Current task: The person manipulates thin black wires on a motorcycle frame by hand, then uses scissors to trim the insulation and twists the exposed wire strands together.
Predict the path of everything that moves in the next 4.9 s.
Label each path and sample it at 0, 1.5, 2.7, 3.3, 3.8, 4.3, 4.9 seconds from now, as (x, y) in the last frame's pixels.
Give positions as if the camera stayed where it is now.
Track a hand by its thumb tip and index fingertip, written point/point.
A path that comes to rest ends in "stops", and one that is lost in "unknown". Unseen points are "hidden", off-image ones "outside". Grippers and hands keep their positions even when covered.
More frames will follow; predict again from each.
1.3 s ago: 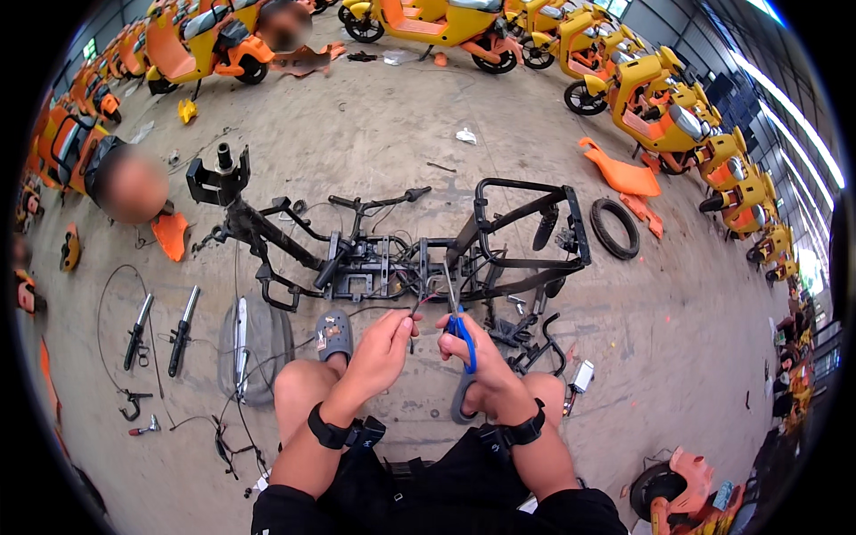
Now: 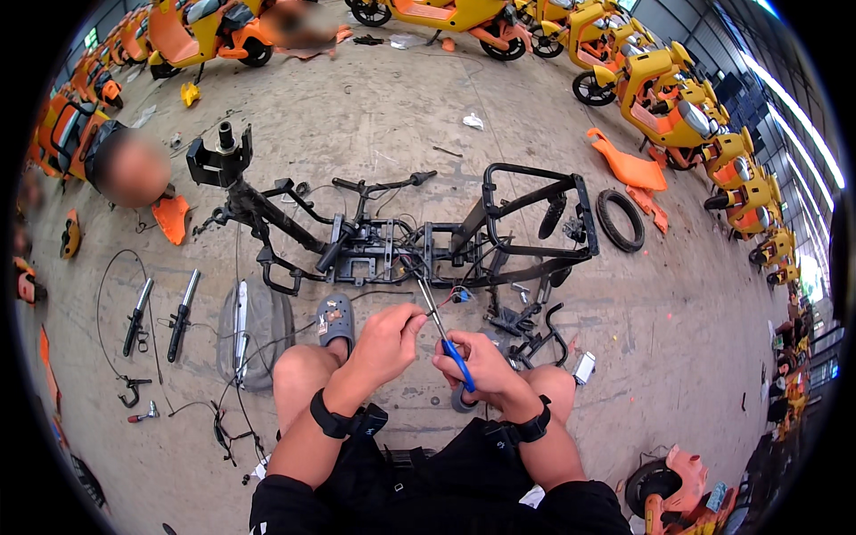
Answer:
right hand: (434, 360)/(440, 360) (419, 354)/(440, 331) (441, 343)/(451, 335) (429, 348)/(446, 321) (431, 343)/(447, 326) (440, 341)/(450, 330) (426, 351)/(446, 323)

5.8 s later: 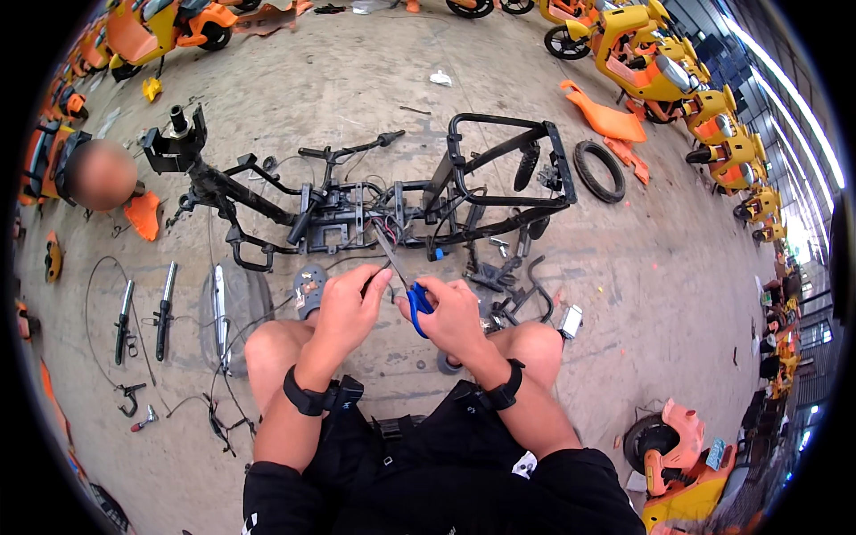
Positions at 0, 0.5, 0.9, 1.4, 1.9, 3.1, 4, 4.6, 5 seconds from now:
blue-handled scissors: (407, 286) (410, 286) (410, 286) (406, 285) (567, 197) (433, 252) (566, 180) stops
thin black cable with colored wire ends: (387, 265) (390, 271) (385, 269) (343, 242) (378, 237) (410, 264) (407, 250) (412, 239) (427, 258)
left hand: (385, 274)/(383, 274) (385, 280)/(387, 281) (385, 279)/(386, 278) (341, 252)/(348, 254) (377, 248)/(381, 248) (440, 282)/(412, 293) (404, 262)/(416, 258) (406, 251)/(416, 251) (420, 273)/(424, 260)
right hand: (400, 305)/(418, 287) (395, 308)/(416, 280) (402, 303)/(417, 292) (389, 310)/(417, 269) (555, 210)/(572, 204) (436, 278)/(433, 254) (565, 193)/(569, 190) (511, 220)/(499, 210) (453, 255)/(444, 246)

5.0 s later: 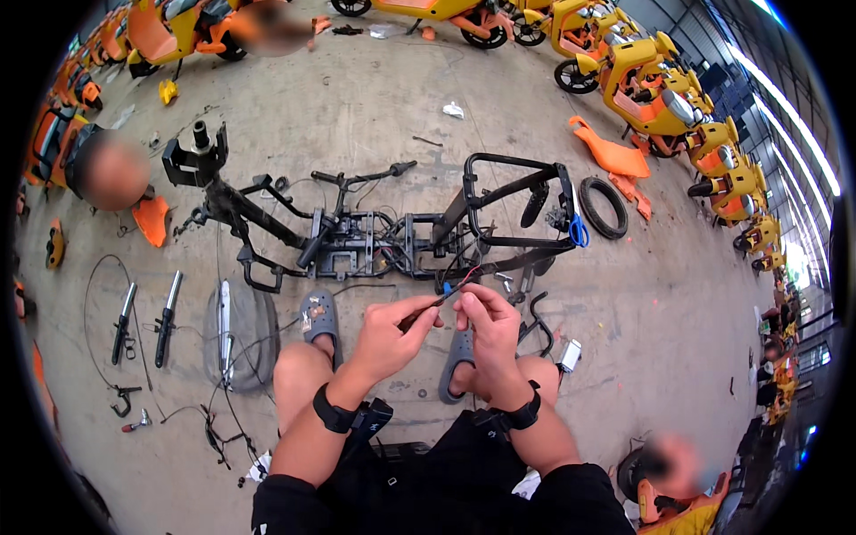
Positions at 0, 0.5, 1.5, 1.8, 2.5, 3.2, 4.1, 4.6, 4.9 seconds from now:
thin black cable with colored wire ends: (443, 298) (451, 306) (447, 308) (442, 305) (434, 301) (421, 319) (428, 307) stops
left hand: (435, 312)/(439, 299) (442, 324)/(443, 316) (444, 323)/(442, 318) (443, 320)/(446, 316) (431, 307)/(434, 297) (414, 293)/(420, 293) (414, 292)/(426, 288) (428, 311)/(433, 311) (422, 312)/(429, 304)
right hand: (467, 296)/(459, 287) (461, 299)/(451, 292) (466, 292)/(455, 289) (460, 303)/(458, 297) (433, 317)/(434, 305) (429, 331)/(424, 326) (449, 305)/(441, 304) (446, 307)/(441, 308) (434, 319)/(432, 310)

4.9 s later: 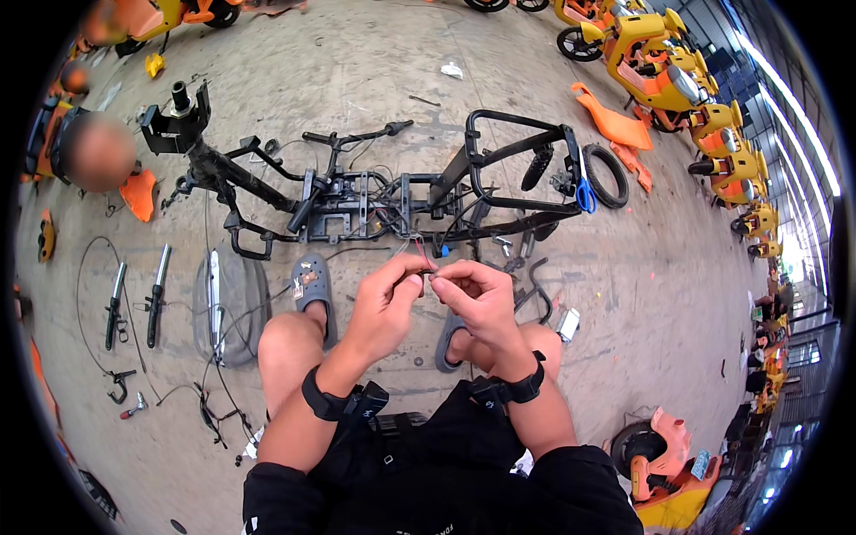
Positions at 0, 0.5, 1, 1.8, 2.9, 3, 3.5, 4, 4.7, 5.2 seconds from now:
thin black cable with colored wire ends: (429, 270) (427, 274) (432, 267) (427, 273) (391, 280) (390, 281) (389, 279) (409, 264) (390, 265) (383, 271)
left hand: (422, 277)/(430, 268) (420, 265)/(427, 264) (422, 272)/(431, 272) (410, 246)/(434, 255) (372, 243)/(392, 257) (370, 243)/(390, 256) (368, 238)/(388, 249) (379, 237)/(398, 249) (370, 231)/(389, 248) (364, 229)/(382, 247)
right hand: (436, 285)/(433, 275) (433, 283)/(434, 276) (447, 261)/(449, 249) (445, 257)/(436, 254) (411, 265)/(411, 266) (412, 266)/(410, 266) (413, 270)/(414, 272) (437, 247)/(429, 243) (428, 242)/(417, 244) (419, 252)/(412, 254)

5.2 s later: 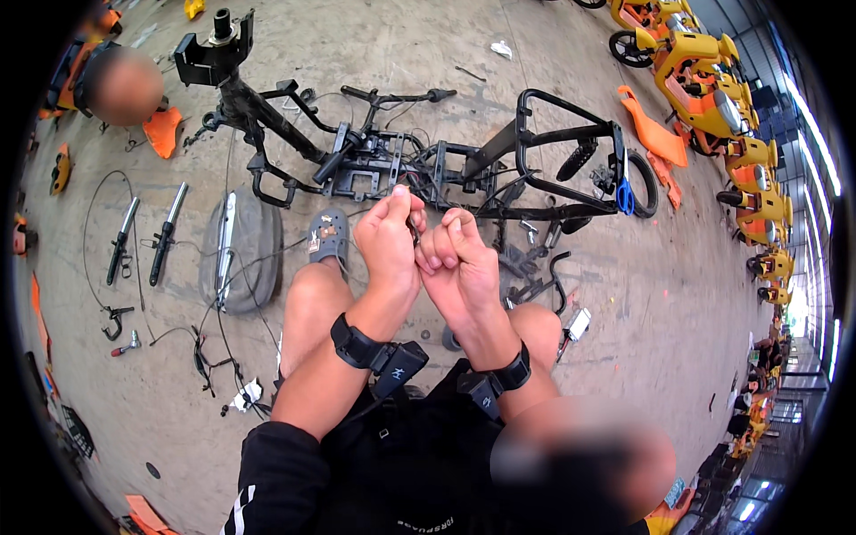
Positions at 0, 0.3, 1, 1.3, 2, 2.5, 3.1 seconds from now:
thin black cable with colored wire ends: (415, 233) (411, 234) (414, 239) (416, 236) (461, 241) (468, 244) (456, 255)
left hand: (401, 186)/(418, 208) (396, 183)/(415, 203) (401, 180)/(418, 203) (403, 174)/(422, 193) (453, 249)/(459, 234) (456, 254)/(466, 243) (447, 258)/(448, 244)
right hand: (457, 219)/(449, 219) (453, 222)/(444, 223) (451, 228)/(445, 232) (457, 223)/(451, 226) (487, 232)/(474, 224) (474, 245)/(463, 240) (460, 258)/(457, 249)

